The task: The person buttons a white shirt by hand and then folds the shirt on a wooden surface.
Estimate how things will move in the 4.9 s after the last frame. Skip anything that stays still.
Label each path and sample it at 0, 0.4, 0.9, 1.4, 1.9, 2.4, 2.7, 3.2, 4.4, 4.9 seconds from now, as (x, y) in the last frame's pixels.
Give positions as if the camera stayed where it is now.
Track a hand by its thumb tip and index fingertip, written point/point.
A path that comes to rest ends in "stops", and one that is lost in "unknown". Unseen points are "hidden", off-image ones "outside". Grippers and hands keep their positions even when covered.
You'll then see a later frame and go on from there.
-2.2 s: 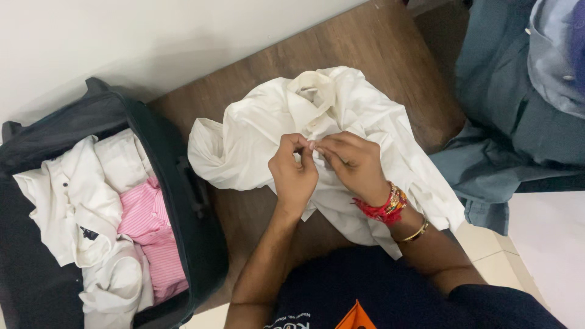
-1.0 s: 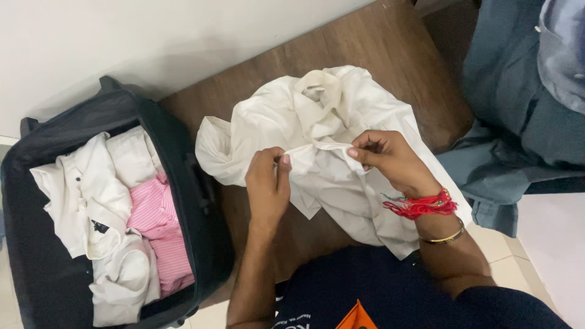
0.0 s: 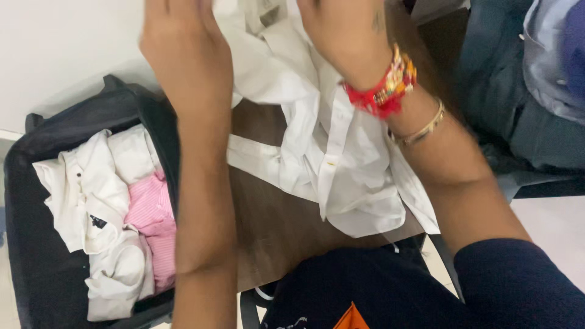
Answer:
white button-up shirt: (315, 101) (316, 116) (318, 122) (319, 126) (322, 127) (326, 128) (327, 129) (327, 129) (331, 133) (330, 134)
left hand: (220, 19)/(218, 13) (297, 156)/(293, 153) (314, 179)/(309, 165) (310, 188)/(304, 179) (322, 187)/(314, 180) (333, 186)/(325, 180) (335, 181)/(328, 179) (331, 185)/(327, 181) (337, 185)/(332, 183) (336, 184)/(331, 181)
right hand: (297, 14)/(303, 11) (322, 147)/(323, 147) (336, 166)/(332, 163) (347, 177)/(347, 170) (348, 189)/(345, 180) (341, 190)/(357, 183) (349, 188)/(347, 187) (358, 182)/(354, 182) (354, 185)/(356, 185) (348, 191)/(353, 189)

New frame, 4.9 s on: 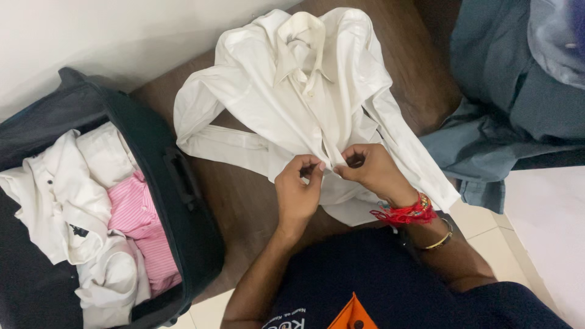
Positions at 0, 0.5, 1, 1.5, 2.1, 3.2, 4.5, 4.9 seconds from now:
left hand: (322, 162)/(317, 160) (322, 164)/(319, 161) (317, 148)/(313, 144) (331, 157)/(352, 132) (333, 164)/(343, 134) (336, 161)/(333, 155) stops
right hand: (336, 169)/(340, 167) (337, 162)/(339, 159) (348, 137)/(350, 117) (351, 133)/(344, 115) (360, 144)/(355, 127) (347, 159)/(350, 155) (358, 163)/(340, 154) (340, 166)/(341, 158)

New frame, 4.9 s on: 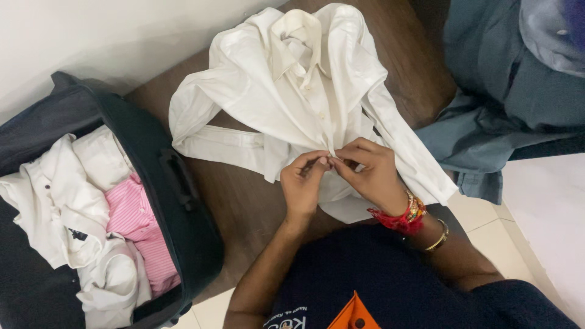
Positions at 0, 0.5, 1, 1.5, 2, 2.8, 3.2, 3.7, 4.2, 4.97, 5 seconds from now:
left hand: (326, 159)/(326, 153) (326, 155)/(328, 153) (323, 154)/(325, 151) (322, 157)/(328, 153) (321, 155)/(309, 150) (325, 160)/(322, 162) (327, 156)/(325, 150) (321, 155)/(316, 152) (313, 132)/(307, 131) (336, 159)/(313, 142) (338, 160)/(314, 140)
right hand: (332, 163)/(333, 155) (332, 165)/(332, 157) (332, 159)/(334, 150) (335, 157)/(331, 157) (330, 158)/(332, 150) (338, 158)/(334, 153) (345, 159)/(335, 146) (337, 164)/(334, 149) (345, 138)/(339, 131) (353, 142)/(346, 120) (354, 142)/(347, 118)

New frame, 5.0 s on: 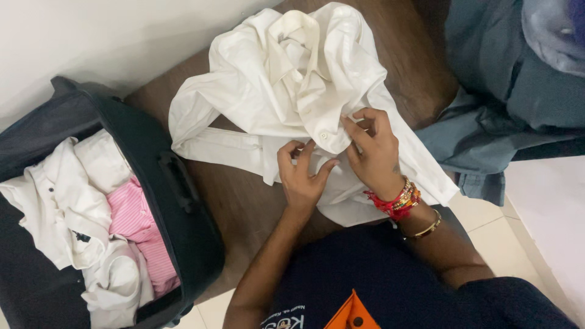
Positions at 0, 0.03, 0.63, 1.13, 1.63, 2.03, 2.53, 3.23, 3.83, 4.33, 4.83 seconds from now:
white button-up shirt: (306, 111) (306, 113) (305, 122) (303, 132) (302, 129) (305, 136) (312, 131) stops
left hand: (335, 160)/(311, 144) (337, 161)/(313, 142) (234, 154)/(232, 155) (255, 193)/(251, 179) (145, 143)/(143, 138) (284, 236)/(275, 216) (332, 183)/(327, 171) (358, 181)/(355, 176) (352, 177)/(349, 175) (352, 175)/(349, 173) (350, 172)/(347, 171)
right hand: (352, 143)/(343, 121) (352, 143)/(345, 120) (371, 126)/(373, 107) (371, 94)/(363, 88) (404, 22)/(405, 20) (391, 100)/(399, 88) (388, 171)/(395, 164) (370, 186)/(370, 183) (361, 183)/(364, 178) stops

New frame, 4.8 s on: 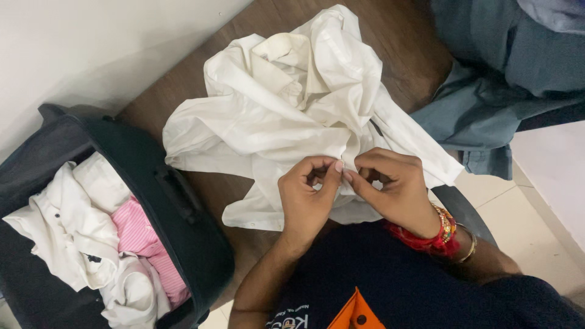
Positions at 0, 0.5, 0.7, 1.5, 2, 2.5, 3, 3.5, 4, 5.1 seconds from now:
left hand: (340, 163)/(337, 162) (341, 158)/(340, 155) (345, 159)/(342, 154) (335, 152)/(332, 155) (300, 120)/(306, 126) (306, 82)/(313, 90) (310, 143)/(308, 140) (319, 128)/(307, 119) (320, 133)/(317, 132) (330, 155)/(326, 155)
right hand: (349, 174)/(352, 167) (349, 163)/(349, 160) (345, 161)/(351, 154) (346, 159)/(346, 150) (337, 176)/(346, 155) (329, 159)/(337, 138) (359, 133)/(358, 134) (374, 137)/(366, 125) (359, 139)/(360, 133) (342, 152)/(347, 149)

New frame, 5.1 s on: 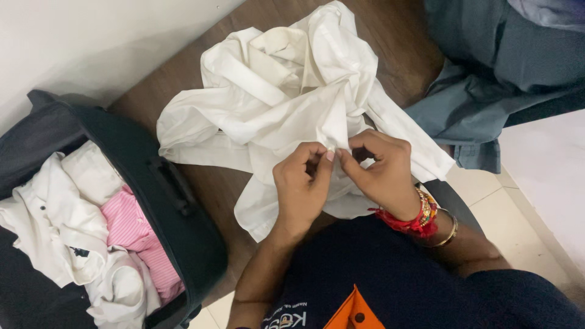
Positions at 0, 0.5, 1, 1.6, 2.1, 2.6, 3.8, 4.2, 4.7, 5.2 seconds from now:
left hand: (329, 152)/(325, 152) (329, 152)/(324, 151) (332, 151)/(328, 151) (330, 147)/(330, 155) (328, 146)/(333, 158) (329, 146)/(325, 160) (337, 160)/(327, 168) (333, 155)/(326, 162) (334, 151)/(328, 156) (301, 106)/(306, 110)
right hand: (341, 149)/(346, 146) (352, 152)/(337, 151) (343, 150)/(338, 155) (329, 161)/(337, 155) (336, 169)/(336, 155) (335, 162)/(337, 153) (342, 166)/(341, 156) (351, 153)/(343, 143) (341, 147)/(342, 142) (327, 160)/(329, 137)

